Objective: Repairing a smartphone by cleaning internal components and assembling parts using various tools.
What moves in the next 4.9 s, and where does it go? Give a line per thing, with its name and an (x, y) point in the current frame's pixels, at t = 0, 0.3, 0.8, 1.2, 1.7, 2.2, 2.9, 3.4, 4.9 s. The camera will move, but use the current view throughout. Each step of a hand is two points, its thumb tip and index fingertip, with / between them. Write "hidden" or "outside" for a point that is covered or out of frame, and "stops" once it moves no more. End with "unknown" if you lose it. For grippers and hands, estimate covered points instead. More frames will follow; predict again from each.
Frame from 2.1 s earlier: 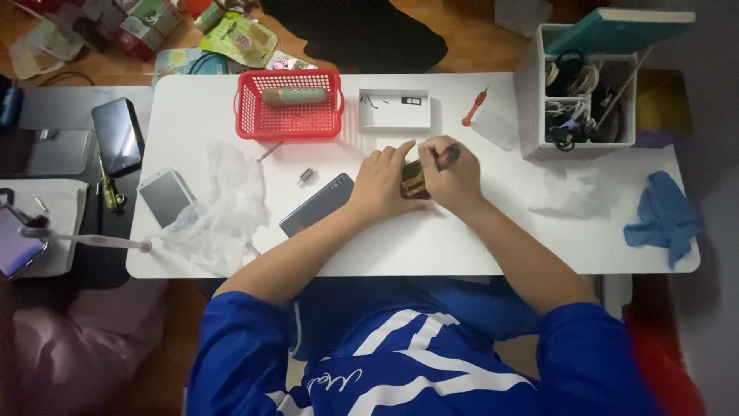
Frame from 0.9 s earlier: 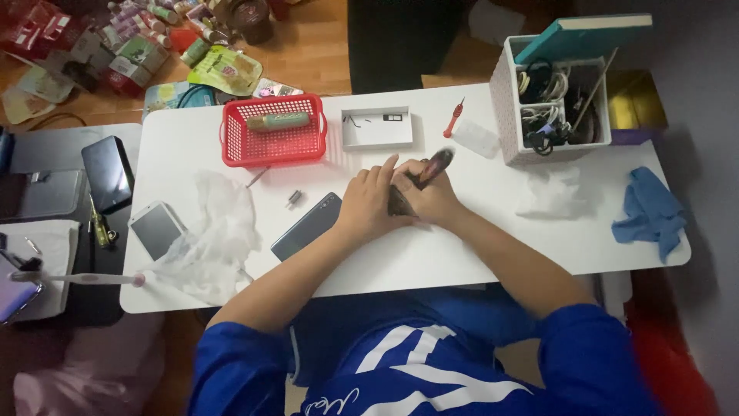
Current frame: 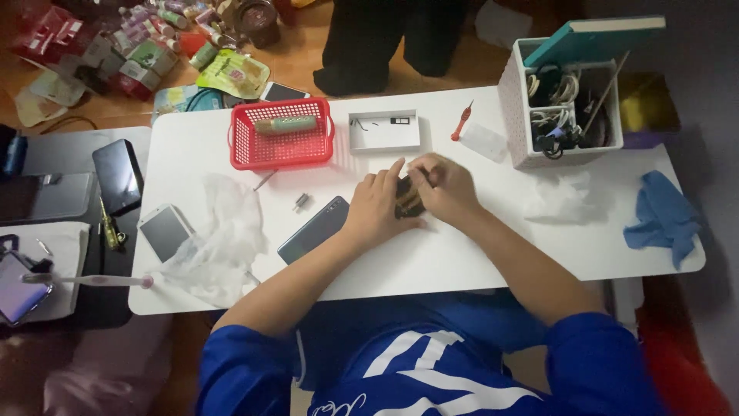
black-handled cleaning brush: (430, 178) (434, 177) (419, 186) (429, 176) (437, 178) (434, 178) (442, 171) (454, 155) (467, 148)
left hand: (418, 226)/(400, 159) (419, 224)/(400, 161) (419, 223)/(401, 163) (421, 223)/(401, 162) (417, 222)/(401, 161) (420, 224)/(401, 160) (418, 224)/(402, 163) (418, 223)/(401, 164) (420, 220)/(407, 179)
right hand: (408, 166)/(411, 170) (405, 171)/(405, 180) (415, 173)/(418, 178) (415, 165)/(418, 171) (398, 176)/(401, 182) (402, 169)/(403, 181) (419, 180)/(427, 177) (437, 155)/(437, 152) (438, 147)/(440, 144)

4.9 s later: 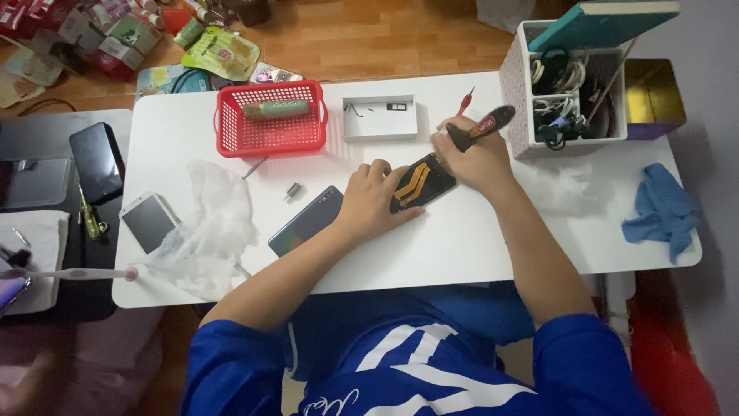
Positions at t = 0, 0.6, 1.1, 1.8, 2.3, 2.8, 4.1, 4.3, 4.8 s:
black-handled cleaning brush: (465, 138) (461, 139) (462, 139) (455, 145) (442, 150) (435, 155) (428, 165) (430, 164) (433, 155)
right hand: (435, 136)/(437, 133) (439, 144)/(446, 144) (445, 148)/(449, 153) (441, 159)/(451, 175) (416, 148)/(419, 140) (418, 163)/(415, 161) (405, 165)/(407, 157) (394, 170)/(395, 163) (419, 155)/(422, 151)

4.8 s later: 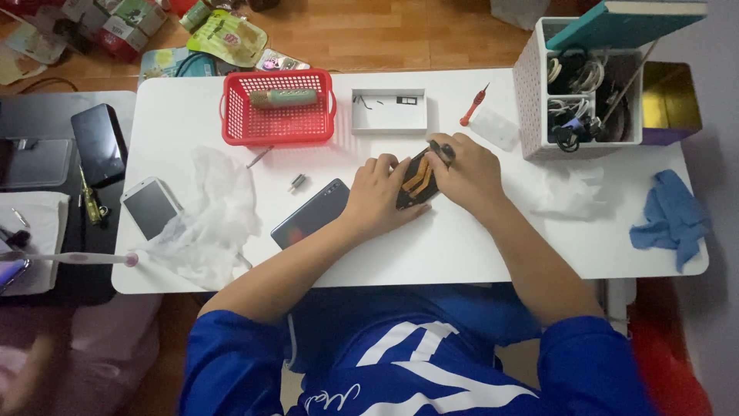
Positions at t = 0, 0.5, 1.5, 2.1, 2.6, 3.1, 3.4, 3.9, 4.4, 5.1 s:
black-handled cleaning brush: (442, 151) (447, 155) (450, 152) (451, 148) (448, 152) (453, 154) (443, 153) (441, 166) (435, 171) (434, 172)
right hand: (428, 151)/(431, 147) (417, 161)/(412, 154) (418, 161)/(419, 152) (424, 152)/(428, 128) (426, 150)/(424, 139) (432, 170)/(430, 168) (420, 150)/(421, 134) (415, 182)/(409, 174) (413, 180)/(409, 179) (410, 183)/(406, 181)

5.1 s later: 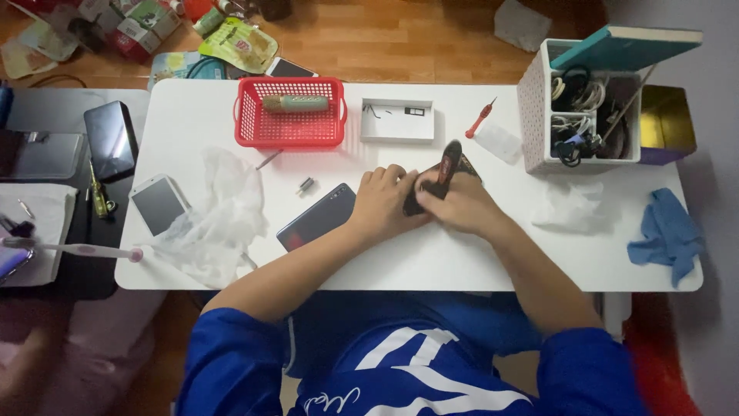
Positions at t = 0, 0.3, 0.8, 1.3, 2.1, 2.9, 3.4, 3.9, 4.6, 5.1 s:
left hand: (427, 219)/(413, 176) (429, 222)/(411, 162) (414, 227)/(412, 158) (415, 230)/(413, 141) (417, 231)/(415, 144) stops
right hand: (417, 190)/(412, 189) (415, 174)/(415, 162) (419, 179)/(422, 175) (411, 165)/(411, 158) (404, 178)/(402, 174) (412, 191)/(406, 189) (409, 174)/(409, 168) (406, 191)/(407, 181) (417, 192)/(410, 188) (407, 192)/(404, 186)

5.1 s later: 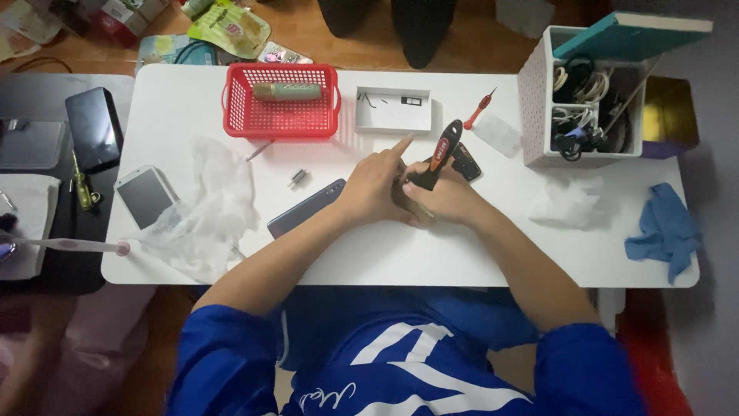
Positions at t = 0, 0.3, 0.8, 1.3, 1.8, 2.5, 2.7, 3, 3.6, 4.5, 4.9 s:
black-handled cleaning brush: (431, 171) (442, 163) (443, 165) (442, 166) (441, 169) (445, 159) (442, 174) (448, 157) (447, 158) (459, 158) (451, 167)
opened smartphone with orange flex cables: (432, 178) (428, 182) (428, 179) (427, 177) (427, 178) (418, 187) (425, 179) (417, 190) (417, 190) (422, 187) (422, 186)
left hand: (414, 225)/(410, 139) (413, 226)/(412, 140) (413, 224)/(415, 139) (414, 225)/(412, 143) (416, 222)/(415, 147) (415, 221)/(414, 148) (415, 221)/(415, 149) stops
right hand: (403, 185)/(400, 178) (408, 170)/(406, 160) (411, 178)/(407, 170) (410, 185)/(408, 172) (411, 182)/(407, 176) (416, 164)/(416, 159) (417, 188)/(413, 184) (422, 166)/(418, 163) (421, 170)/(419, 165) (433, 168)/(428, 164) (429, 185)/(421, 180)

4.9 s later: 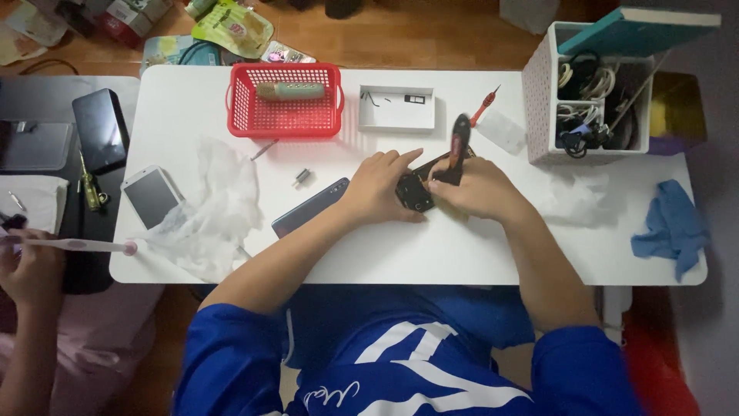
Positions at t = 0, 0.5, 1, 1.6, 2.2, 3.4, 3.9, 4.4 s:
black-handled cleaning brush: (454, 165) (462, 151) (448, 166) (448, 165) (452, 158) (453, 155) (450, 163) (455, 162)
right hand: (431, 184)/(424, 178) (442, 157)/(442, 152) (421, 171)/(415, 165) (422, 176)/(413, 169) (423, 169)/(417, 159) (438, 156)/(437, 152) (419, 170)/(417, 155) (426, 165)/(424, 161)

